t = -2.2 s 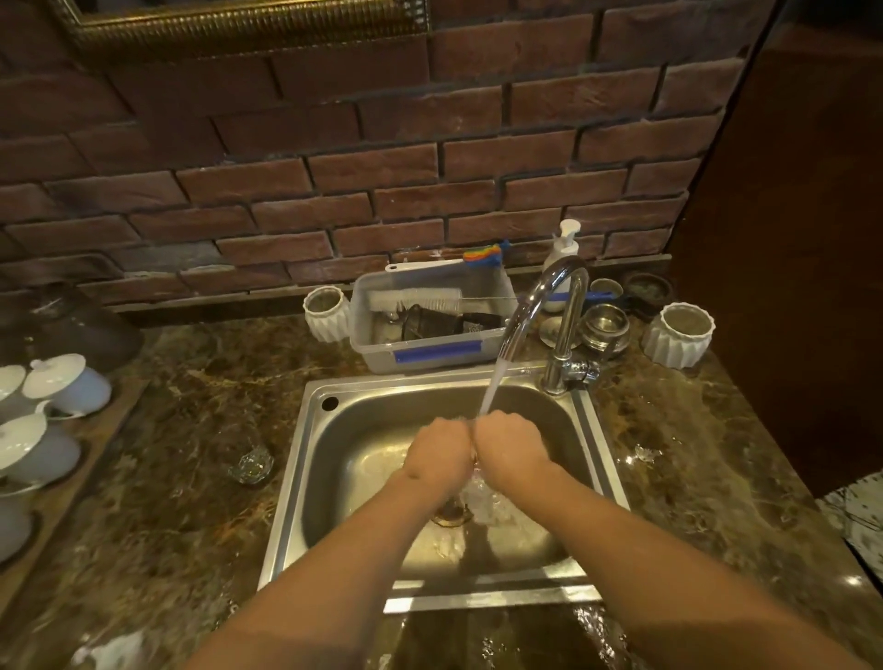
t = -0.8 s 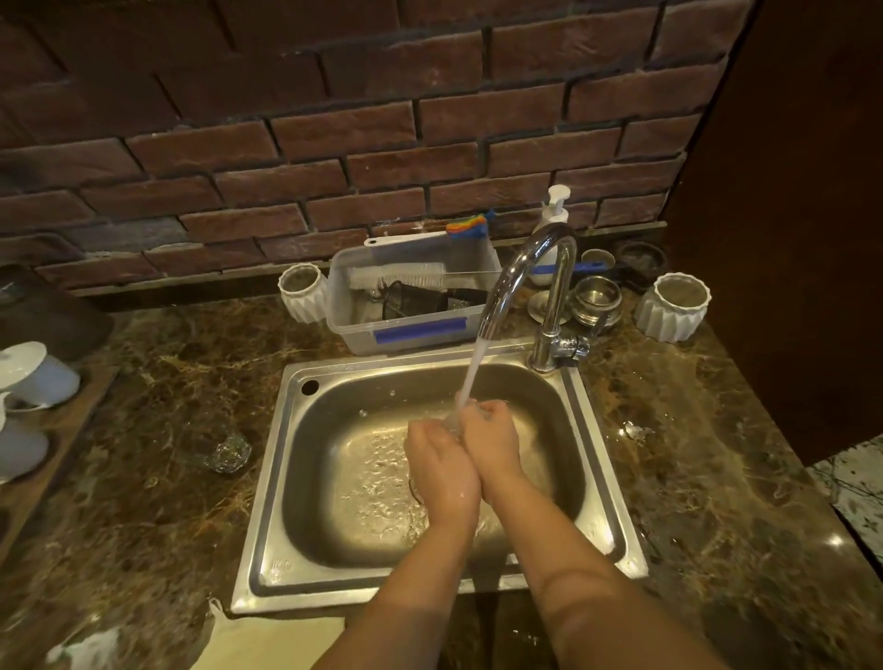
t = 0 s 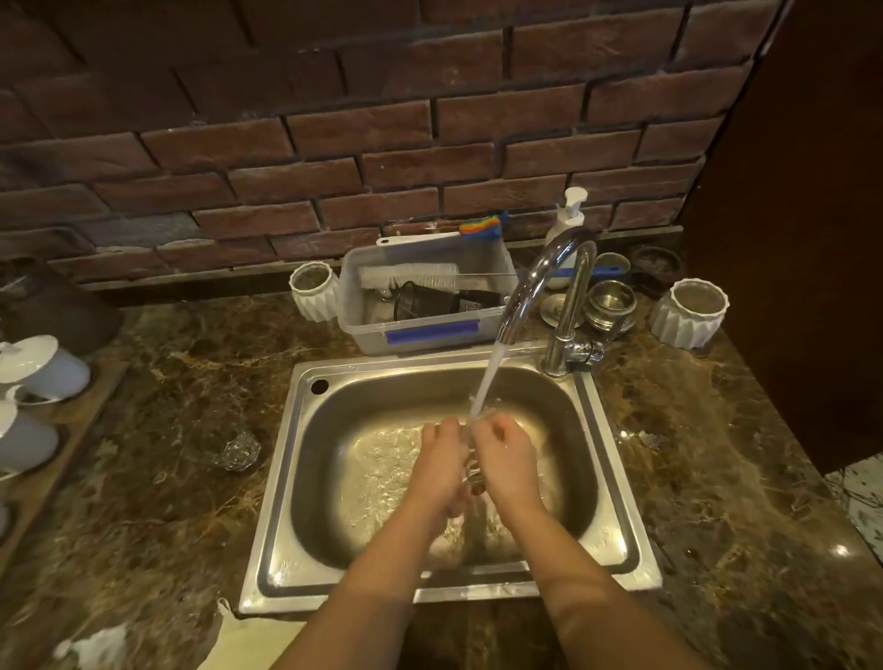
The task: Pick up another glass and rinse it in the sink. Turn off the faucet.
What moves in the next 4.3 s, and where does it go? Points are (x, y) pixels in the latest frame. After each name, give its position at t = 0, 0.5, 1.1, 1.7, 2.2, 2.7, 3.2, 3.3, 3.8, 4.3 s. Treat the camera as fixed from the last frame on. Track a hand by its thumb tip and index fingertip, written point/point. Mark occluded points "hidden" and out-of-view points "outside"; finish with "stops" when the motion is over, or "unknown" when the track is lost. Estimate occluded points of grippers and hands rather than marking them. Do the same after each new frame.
clear drinking glass: (470, 459) (466, 439) (451, 450) (463, 450) (457, 449) (470, 440) (469, 426) (473, 425) (481, 420) (448, 461)
left hand: (454, 419)/(467, 434) (472, 427)/(468, 408) (436, 433)/(457, 443) (475, 436)/(471, 432) (460, 431)/(479, 433) (495, 445)/(478, 414) (499, 438)/(460, 394) (500, 435)/(463, 390) (502, 442)/(463, 381) (483, 480)/(438, 426)
right hand: (476, 423)/(468, 433) (453, 407)/(441, 429) (461, 415)/(447, 417) (468, 433)/(454, 449) (444, 424)/(442, 412) (463, 426)/(453, 426) (600, 361)/(627, 335) (600, 349)/(627, 327) (601, 350)/(616, 308) (492, 516)/(491, 513)

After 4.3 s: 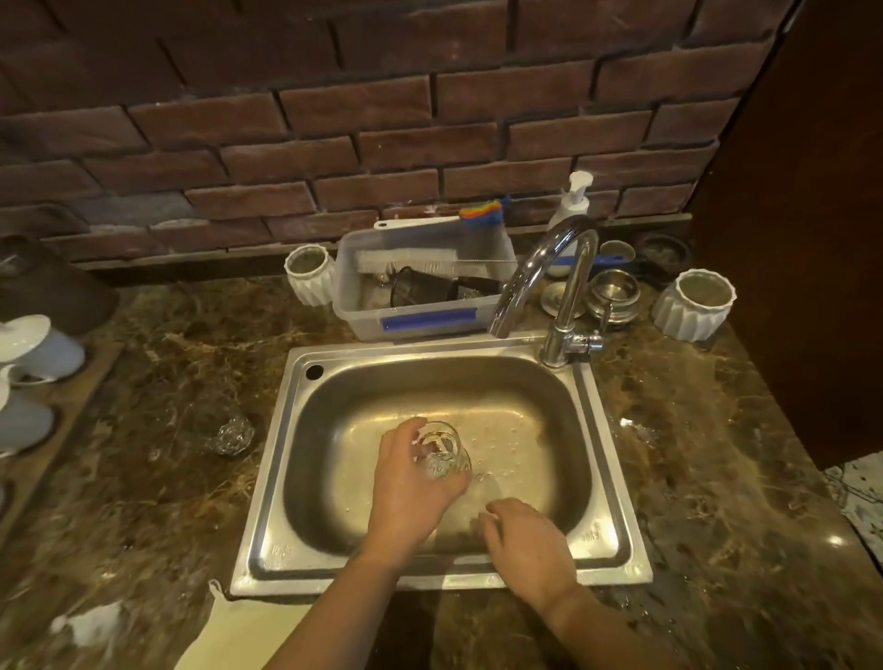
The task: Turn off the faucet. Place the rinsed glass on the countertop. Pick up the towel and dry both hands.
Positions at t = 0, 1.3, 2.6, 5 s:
clear drinking glass: (440, 452) (397, 444) (141, 456) (147, 437)
pale yellow towel: (241, 637) (241, 637) (241, 637) outside
left hand: (475, 473)/(431, 416) (403, 471)/(401, 405) (179, 460)/(111, 466) (298, 619)/(307, 584)
right hand: (484, 507)/(484, 504) (494, 507)/(498, 527) (458, 549)/(465, 546) (359, 639)/(346, 657)

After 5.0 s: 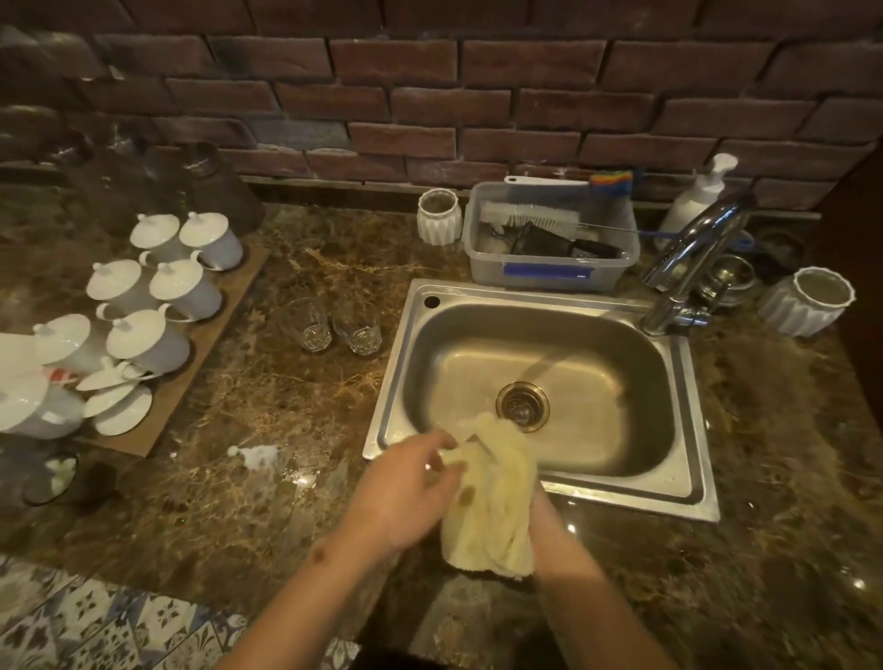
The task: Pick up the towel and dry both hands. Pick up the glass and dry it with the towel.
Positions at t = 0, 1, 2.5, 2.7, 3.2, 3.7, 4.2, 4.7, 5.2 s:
clear drinking glass: (359, 329) (360, 326) (534, 412) (542, 406) (573, 427) (575, 434) (522, 351) (544, 406) (545, 379)
pale yellow towel: (488, 495) (488, 421) (559, 383) (569, 374) (581, 393) (582, 379) (593, 360) (562, 359) (581, 385)
left hand: (466, 461)/(465, 443) (388, 322)/(337, 323) (555, 443)/(540, 366) (561, 438)/(549, 364) (591, 471)/(580, 386) (617, 490)/(576, 400) (579, 375)/(499, 308) (574, 386)/(558, 355) (549, 411)/(533, 324)
right hand: (485, 498)/(482, 504) (491, 387)/(488, 365) (534, 390)/(559, 408) (547, 386)/(578, 432) (564, 421)/(579, 430) (567, 409)/(571, 413) (559, 371)/(547, 384) (569, 374)/(565, 344) (565, 404)/(559, 388)

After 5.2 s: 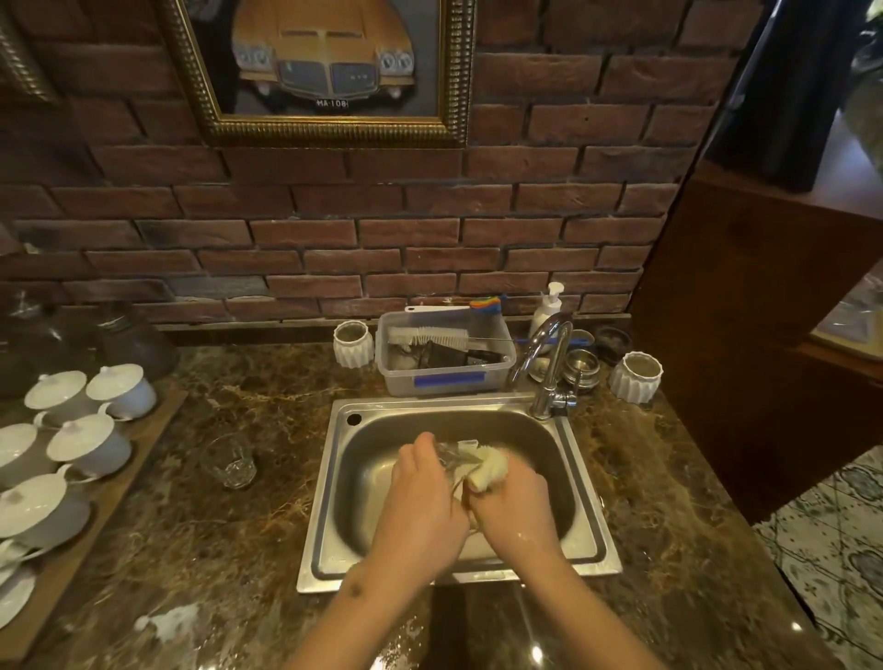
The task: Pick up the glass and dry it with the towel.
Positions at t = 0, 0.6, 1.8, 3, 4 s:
clear drinking glass: (451, 467) (460, 462) (447, 477) (417, 505) (451, 498)
pale yellow towel: (480, 467) (494, 468) (478, 487) (439, 499) (455, 512)
left hand: (456, 491)/(434, 424) (451, 489)/(425, 428) (438, 444)/(437, 436) (426, 447)/(448, 465) (438, 439)/(451, 461)
right hand: (468, 483)/(461, 472) (477, 483)/(479, 449) (470, 482)/(462, 453) (457, 515)/(426, 479) (456, 499)/(436, 494)

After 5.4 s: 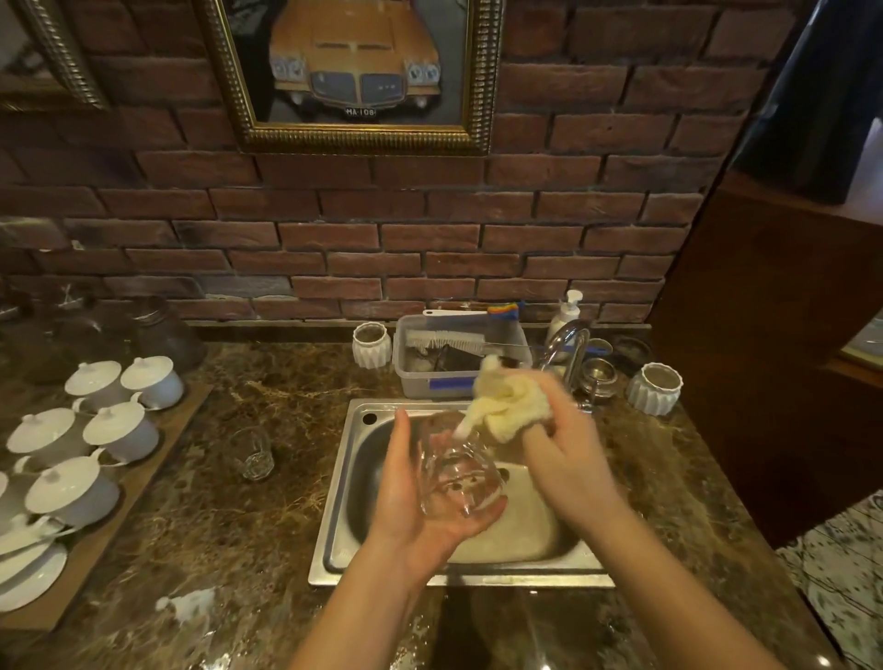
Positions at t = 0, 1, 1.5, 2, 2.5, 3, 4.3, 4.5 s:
clear drinking glass: (458, 471) (471, 464) (474, 429) (463, 448) (445, 439) (401, 433) (414, 471) (421, 469)
pale yellow towel: (505, 403) (497, 450) (516, 436) (511, 441) (482, 421) (502, 410) (484, 441) (478, 426)
left hand: (412, 409)/(475, 432) (465, 425)/(508, 451) (469, 404)/(503, 412) (473, 415)/(506, 416) (462, 403)/(470, 417) (399, 389)/(414, 407) (422, 437)/(429, 454) (425, 447)/(436, 454)
right hand: (510, 414)/(488, 382) (494, 467)/(488, 411) (505, 469)/(512, 396) (488, 468)/(497, 406) (466, 449)/(462, 398) (491, 419)/(492, 389) (476, 416)/(478, 420) (462, 409)/(478, 400)

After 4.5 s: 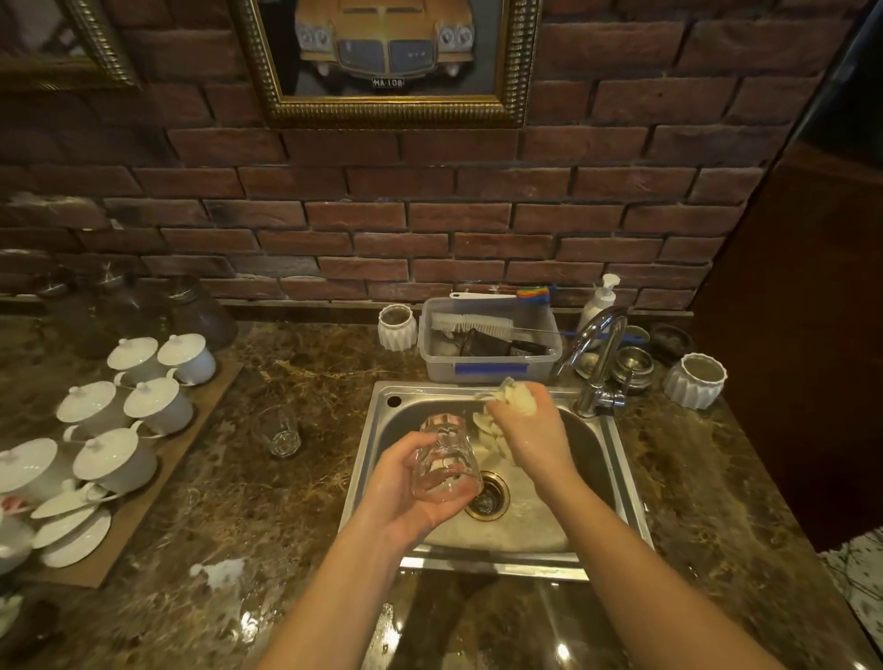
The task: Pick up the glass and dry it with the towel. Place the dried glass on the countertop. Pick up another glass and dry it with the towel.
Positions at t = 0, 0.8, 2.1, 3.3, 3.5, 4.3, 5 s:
clear drinking glass: (276, 431) (276, 431) (276, 431) (271, 429) (262, 445) (437, 497) (491, 511)
clear drinking glass: (444, 459) (463, 486) (334, 435) stops
pale yellow towel: (505, 416) (506, 436) (476, 591) (453, 612) (449, 616) (477, 508) (529, 562)
left hand: (449, 436)/(460, 443) (480, 469)/(491, 439) (353, 443)/(325, 414) (296, 440)/(264, 420) (293, 470)/(259, 430) (474, 549)/(454, 468) (539, 452)/(533, 504)
right hand: (489, 398)/(506, 388) (482, 453)/(477, 406) (464, 595)/(477, 581) unknown

